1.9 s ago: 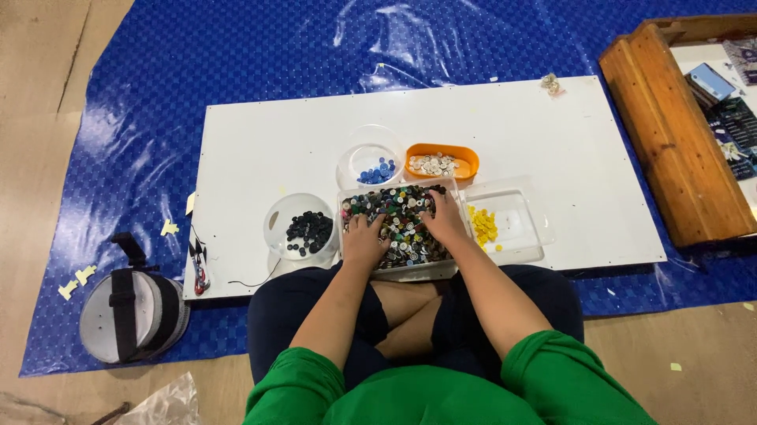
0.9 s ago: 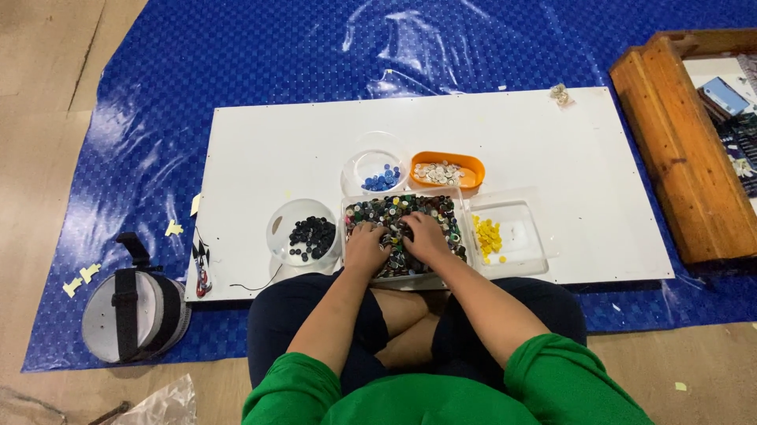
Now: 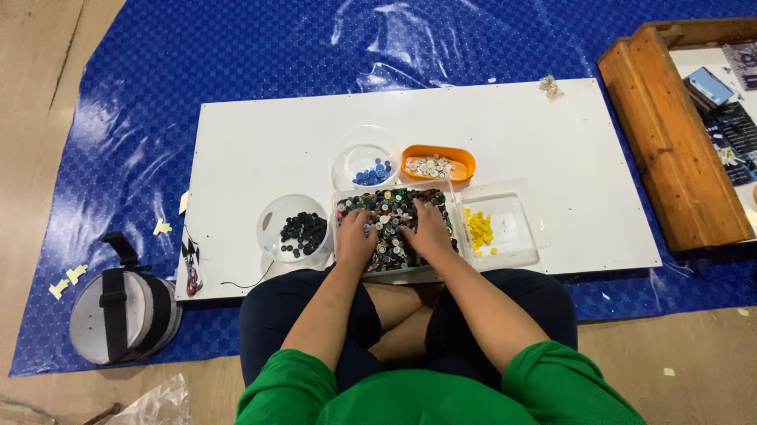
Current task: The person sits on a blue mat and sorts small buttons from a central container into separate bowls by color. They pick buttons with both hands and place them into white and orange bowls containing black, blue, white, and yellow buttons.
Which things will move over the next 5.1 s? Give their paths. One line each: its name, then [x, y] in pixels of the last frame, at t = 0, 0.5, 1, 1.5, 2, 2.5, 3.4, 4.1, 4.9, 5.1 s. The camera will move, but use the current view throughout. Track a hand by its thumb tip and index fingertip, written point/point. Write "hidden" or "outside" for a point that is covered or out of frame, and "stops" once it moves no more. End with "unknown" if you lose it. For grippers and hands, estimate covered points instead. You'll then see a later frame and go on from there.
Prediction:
left hand: [373, 227]/[372, 215] [387, 239]/[374, 212] [383, 235]/[379, 216] [386, 235]/[386, 216] [385, 248]/[378, 214] [384, 241]/[382, 215] [377, 233]/[377, 220] [379, 238]/[364, 215] [379, 231]/[373, 220] [373, 231]/[371, 216]
right hand: [404, 226]/[416, 199] [389, 234]/[389, 206] [392, 240]/[390, 228] [417, 216]/[424, 205] [384, 238]/[383, 214] [402, 229]/[393, 226] [423, 219]/[416, 208] [403, 214]/[416, 202] [382, 234]/[376, 216] [382, 251]/[373, 227]

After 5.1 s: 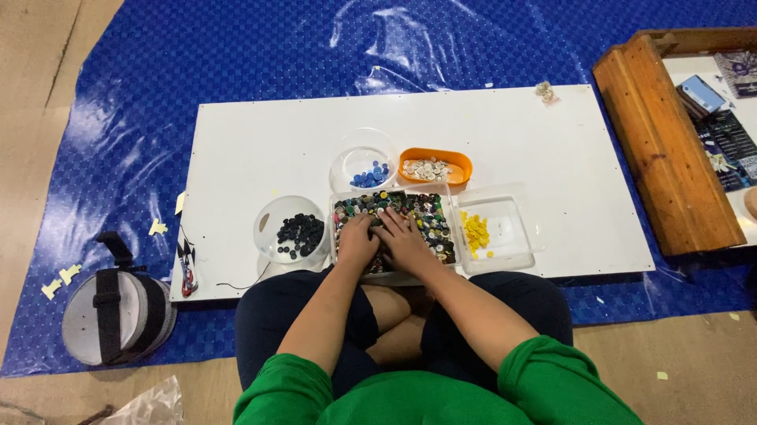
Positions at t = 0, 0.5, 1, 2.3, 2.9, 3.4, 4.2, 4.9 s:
small white button: hidden hidden hidden hidden hidden hidden [387, 219] [393, 185]
left hand: [375, 233]/[373, 218] [372, 230]/[374, 219] [371, 225]/[372, 214] [374, 233]/[374, 225] [377, 223]/[375, 222] [374, 222]/[374, 224] [380, 229]/[378, 230] [392, 242]/[381, 232]
right hand: [383, 254]/[375, 229] [376, 254]/[370, 224] [378, 252]/[371, 227] [425, 212]/[419, 208] [426, 216]/[423, 213] [392, 235]/[389, 231] [387, 219]/[389, 217] [392, 183]/[393, 186]

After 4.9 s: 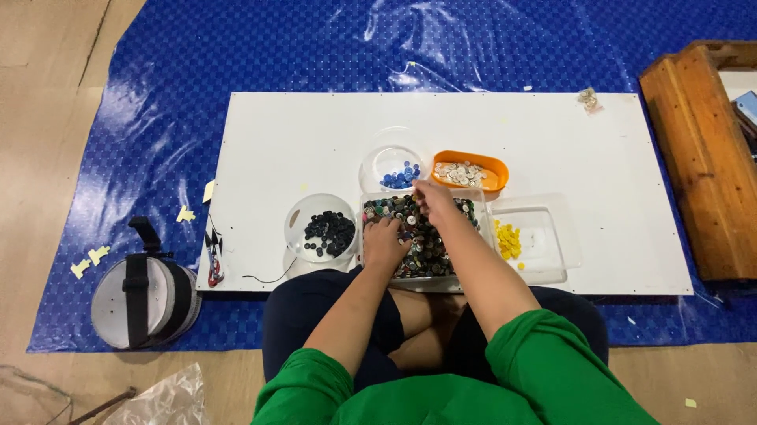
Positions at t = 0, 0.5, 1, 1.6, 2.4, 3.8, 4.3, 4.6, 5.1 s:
left hand: [410, 242]/[400, 231] [402, 230]/[385, 203] [404, 225]/[384, 202] [408, 226]/[392, 200] [396, 230]/[397, 224] [406, 239]/[388, 208] [406, 247]/[392, 210] [406, 233]/[401, 216] [412, 237]/[414, 230]
right hand: [414, 181]/[415, 185] [445, 217]/[449, 205] [427, 217]/[446, 201] [410, 231]/[419, 202] [422, 237]/[417, 225] [415, 235]/[415, 232] [416, 226]/[413, 228] [424, 219]/[424, 220] [427, 223]/[423, 219]

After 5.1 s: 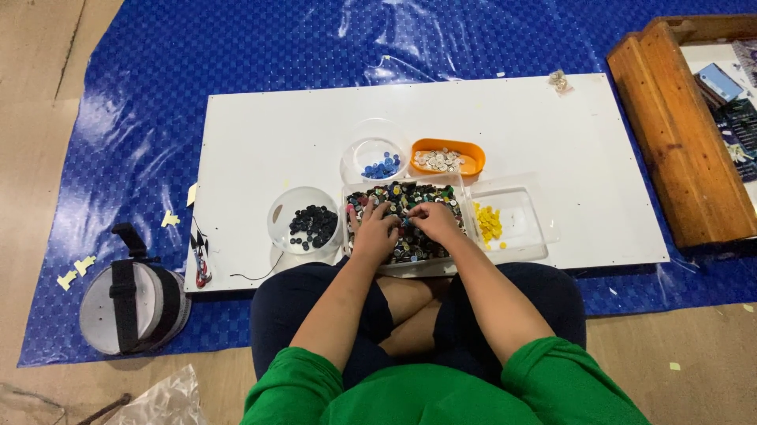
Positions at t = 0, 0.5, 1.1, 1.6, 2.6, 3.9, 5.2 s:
small blue button: [406, 220] [396, 179] hidden hidden hidden hidden hidden
left hand: [397, 231]/[399, 223] [407, 249]/[399, 217] [404, 245]/[402, 219] [382, 209]/[367, 194] [387, 217]/[375, 200] [395, 238]/[393, 210] [399, 240]/[398, 204]
right hand: [411, 216]/[407, 212] [397, 182]/[396, 180] [410, 176]/[404, 171] [420, 202]/[435, 189] [393, 214]/[394, 197] [408, 214]/[400, 211] [415, 165]/[428, 152]

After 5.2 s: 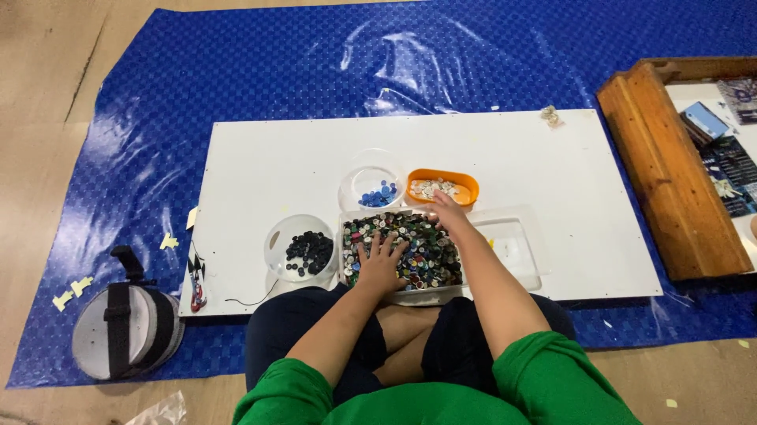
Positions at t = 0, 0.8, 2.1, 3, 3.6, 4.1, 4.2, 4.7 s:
small white button: hidden [403, 232] [440, 202] hidden hidden hidden hidden hidden
left hand: [407, 281]/[406, 244] [404, 281]/[402, 248] [394, 260]/[399, 249] [395, 242]/[375, 228] [403, 255]/[388, 231] [397, 254]/[392, 233] [398, 252]/[399, 238] [406, 271]/[395, 233]
right hand: [424, 204]/[437, 191] [405, 233]/[401, 228] [453, 194]/[450, 199] [421, 232]/[440, 219] [412, 237]/[414, 222] [397, 251]/[393, 231] [397, 255]/[394, 240] [412, 257]/[411, 236]

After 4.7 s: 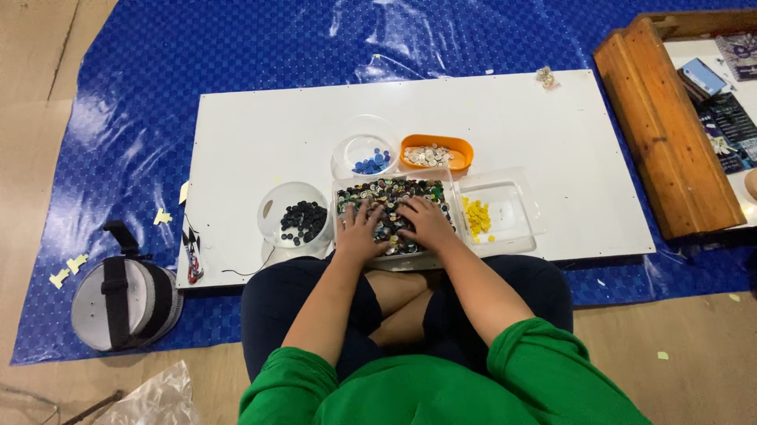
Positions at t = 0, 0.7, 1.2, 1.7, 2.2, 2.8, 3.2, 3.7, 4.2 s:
left hand: [392, 245]/[380, 208] [371, 225]/[365, 199] [373, 222]/[372, 206] [349, 201]/[360, 191] [352, 201]/[363, 189] [374, 220]/[379, 208] [394, 245]/[369, 205] [390, 247]/[378, 204] [369, 224]/[377, 212]
right hand: [398, 231]/[397, 211] [387, 244]/[377, 225] [395, 226]/[387, 209] [373, 246]/[365, 239] [395, 225]/[388, 209] [384, 238]/[380, 220] [395, 221]/[401, 191] [382, 235]/[378, 203] [400, 216]/[388, 202]

